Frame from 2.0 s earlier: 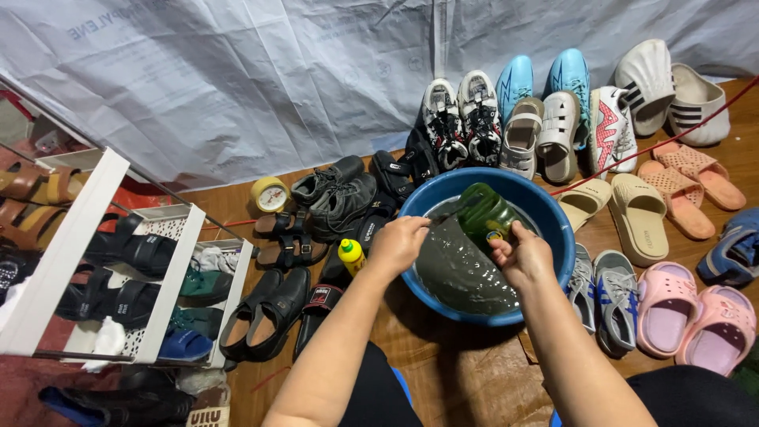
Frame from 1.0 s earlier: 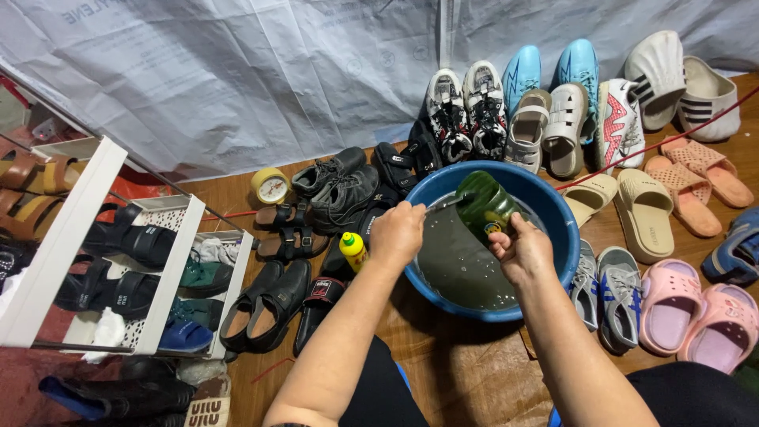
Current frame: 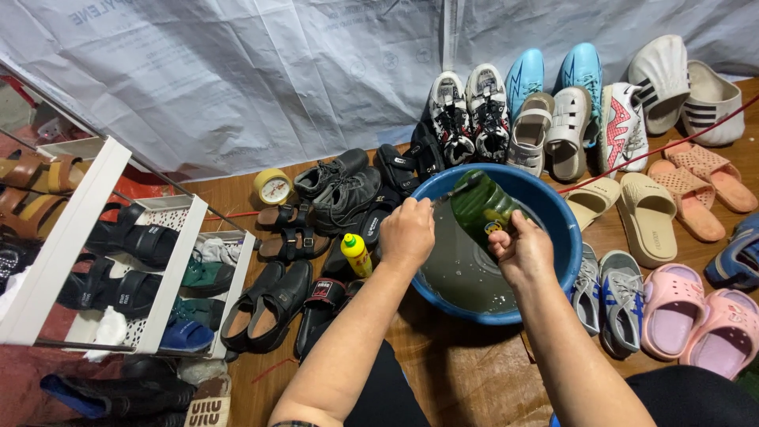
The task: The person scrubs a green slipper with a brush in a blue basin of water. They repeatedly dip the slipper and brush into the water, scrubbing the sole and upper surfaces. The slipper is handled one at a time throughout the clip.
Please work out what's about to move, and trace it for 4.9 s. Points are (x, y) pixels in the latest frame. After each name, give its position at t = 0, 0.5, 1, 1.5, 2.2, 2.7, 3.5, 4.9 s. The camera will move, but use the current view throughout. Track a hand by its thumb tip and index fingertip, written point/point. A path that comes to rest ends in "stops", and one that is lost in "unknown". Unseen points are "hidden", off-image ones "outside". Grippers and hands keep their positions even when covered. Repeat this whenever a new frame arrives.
green slipper with smiley badge: (485, 206) (492, 202) (468, 217) (463, 218) (491, 203) (484, 208) (474, 212) (467, 214)
thin dark scrubbing brush: (448, 195) (448, 198) (442, 215) (437, 210) (436, 208) (433, 212) (433, 209) hidden
left hand: (429, 212)/(426, 209) (427, 212)/(421, 216) (424, 219)/(422, 219) (424, 212)/(415, 206) (412, 212)/(405, 206) (410, 213)/(404, 206) (411, 211)/(404, 207) (439, 222)/(436, 225)
right hand: (516, 210)/(512, 217) (527, 206)/(521, 211) (500, 216)/(496, 221) (497, 216)/(492, 222) (522, 208)/(515, 214) (509, 213)/(503, 215) (504, 213)/(498, 217) (496, 213)/(491, 217)

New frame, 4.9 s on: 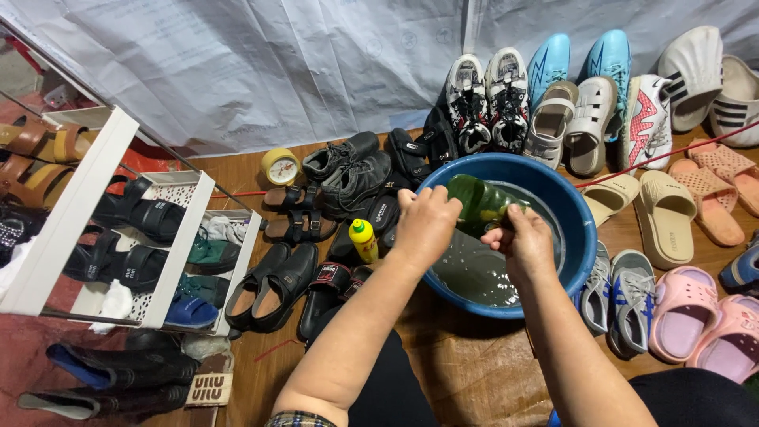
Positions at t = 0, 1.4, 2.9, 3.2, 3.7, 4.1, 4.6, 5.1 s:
green slipper with smiley badge: (480, 205) (486, 203) (550, 193) (546, 194) (549, 197) stops
thin dark scrubbing brush: hidden (444, 186) (488, 234) (507, 235) (469, 226) (471, 225) (496, 235) (507, 239)
left hand: (452, 213)/(448, 216) (466, 195)/(452, 198) (489, 249)/(484, 239) (502, 247)/(497, 247) (470, 240)/(469, 244) (470, 239)/(467, 243) (495, 249)/(492, 261) (502, 259)/(498, 265)
right hand: (512, 206)/(506, 209) (516, 208)/(513, 221) (580, 192)/(570, 206) (582, 196)/(574, 208) (582, 202)/(576, 211) (589, 198)/(581, 211) (588, 200)/(579, 210) (581, 199)/(573, 212)

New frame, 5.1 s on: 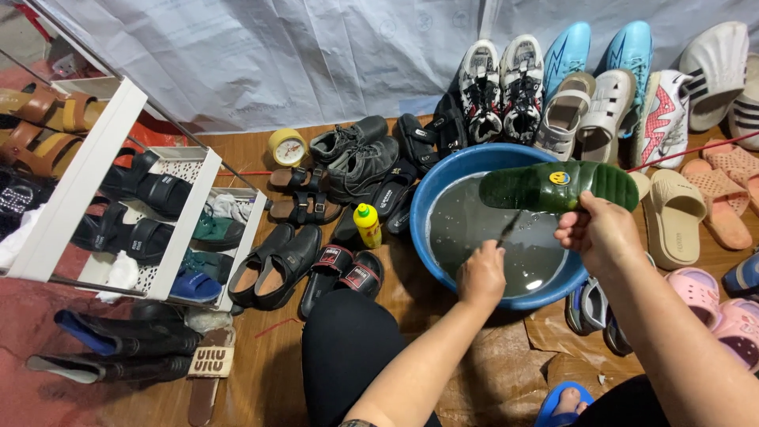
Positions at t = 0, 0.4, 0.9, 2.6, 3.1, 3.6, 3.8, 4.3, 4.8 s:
green slipper with smiley badge: (557, 189) (528, 202) (491, 221) (476, 301) (457, 235) (462, 224) (473, 212) (502, 195) (495, 181)
thin dark scrubbing brush: (508, 229) (471, 214) (465, 204) (438, 340) (433, 233) (436, 240) (443, 209) (442, 175) (446, 192)
left hand: (501, 249)/(496, 255) (474, 231)/(482, 236) (494, 226)/(484, 235) (448, 296)/(453, 312) (439, 237)/(437, 246) (445, 212)/(444, 226) (457, 206)/(453, 225) (446, 202)/(451, 214) (453, 216)/(453, 228)
right hand: (585, 193)/(576, 206) (527, 221)/(542, 225) (506, 251)/(514, 251) unknown

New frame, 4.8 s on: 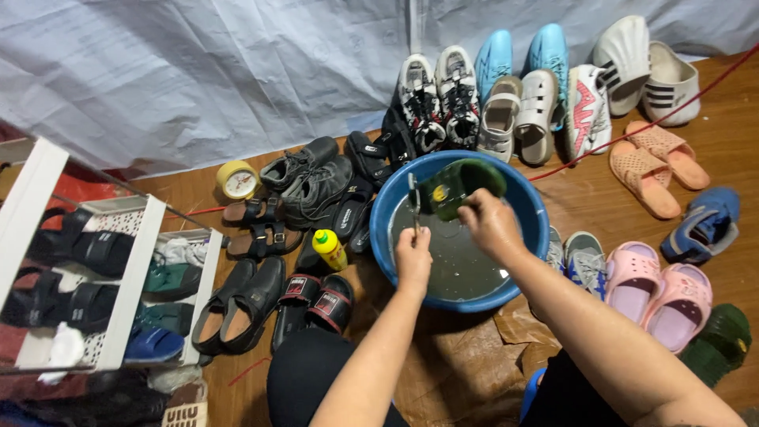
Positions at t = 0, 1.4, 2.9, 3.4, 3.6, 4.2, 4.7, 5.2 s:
green slipper with smiley badge: (460, 190) hidden (443, 269) (466, 205) (468, 212) (524, 183) (478, 181) (470, 191)
thin dark scrubbing brush: (415, 206) hidden (409, 245) (423, 217) (438, 209) (489, 184) (420, 197) (434, 203)
peach perforated slipper: (666, 153) (727, 151) (578, 186) stops
blue sneaker with gray stripes: (702, 225) (702, 225) (725, 173) (615, 193) stops
right hand: (460, 210)/(466, 204) (697, 196)/(701, 196) (688, 225)/(716, 205) (502, 251)/(495, 206) (460, 238)/(456, 223) (512, 207)/(507, 202) (472, 214)/(474, 212) (472, 224)/(470, 212)

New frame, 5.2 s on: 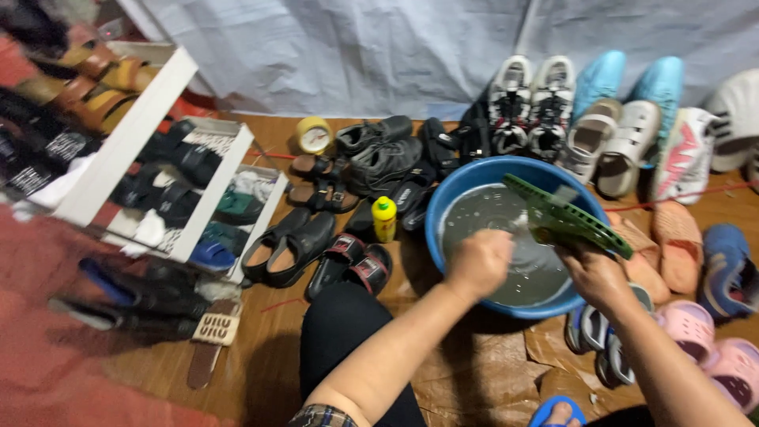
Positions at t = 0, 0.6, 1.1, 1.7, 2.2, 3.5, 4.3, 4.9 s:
green slipper with smiley badge: (566, 218) (568, 213) (564, 216) (563, 212) (580, 218) (576, 210) (574, 203) (567, 202)
thin dark scrubbing brush: (534, 219) (523, 208) (508, 204) (537, 236) (483, 242) (551, 225) (514, 195) (491, 182)
left hand: (507, 241)/(502, 253) (509, 229)/(504, 237) (494, 230)/(489, 235) (520, 255)/(523, 237) (466, 257)/(464, 248) (531, 239)/(539, 224) (491, 213)/(496, 200) (477, 203)/(480, 193)
right hand: (558, 251)/(557, 239) (561, 242)/(563, 241) (555, 244)/(555, 243) (554, 237)/(555, 245) (573, 247)/(576, 241) (565, 239)/(563, 233) (566, 235)/(562, 226) (560, 223)/(553, 223)

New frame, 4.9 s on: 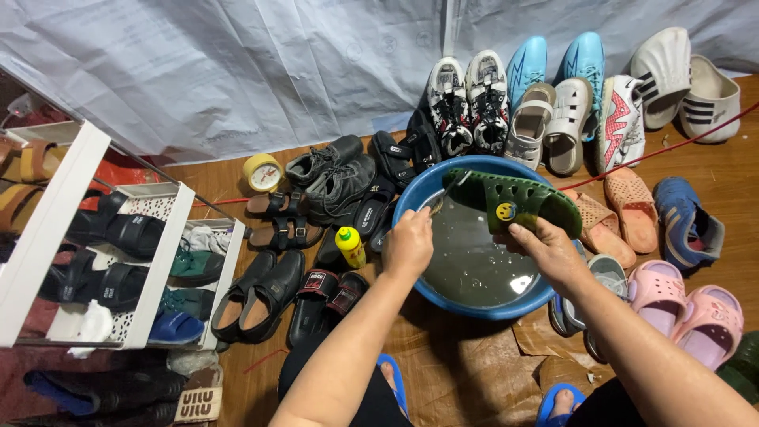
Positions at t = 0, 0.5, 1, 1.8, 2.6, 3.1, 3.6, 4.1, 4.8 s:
green slipper with smiley badge: (512, 203) (501, 212) (505, 214) (505, 213) (503, 215) (508, 214) (511, 207) (528, 203) (502, 197)
thin dark scrubbing brush: (436, 197) (491, 220) (465, 220) (470, 227) (459, 217) (492, 226) (494, 217) (516, 238) (564, 259)
left hand: (428, 222)/(429, 209) (465, 240)/(471, 221) (452, 234)/(456, 220) (454, 244)/(456, 227) (449, 231)/(450, 219) (467, 247)/(468, 241) (474, 246)/(473, 241) (485, 227)/(470, 217) (487, 192)/(504, 201)
right hand: (510, 226)/(504, 225) (496, 234)/(492, 232) (503, 231)/(499, 223) (519, 245)/(507, 217) (516, 245)/(502, 221) (526, 246)/(542, 231) (501, 226)/(526, 222) (516, 219)/(522, 213) (541, 219)/(548, 174)

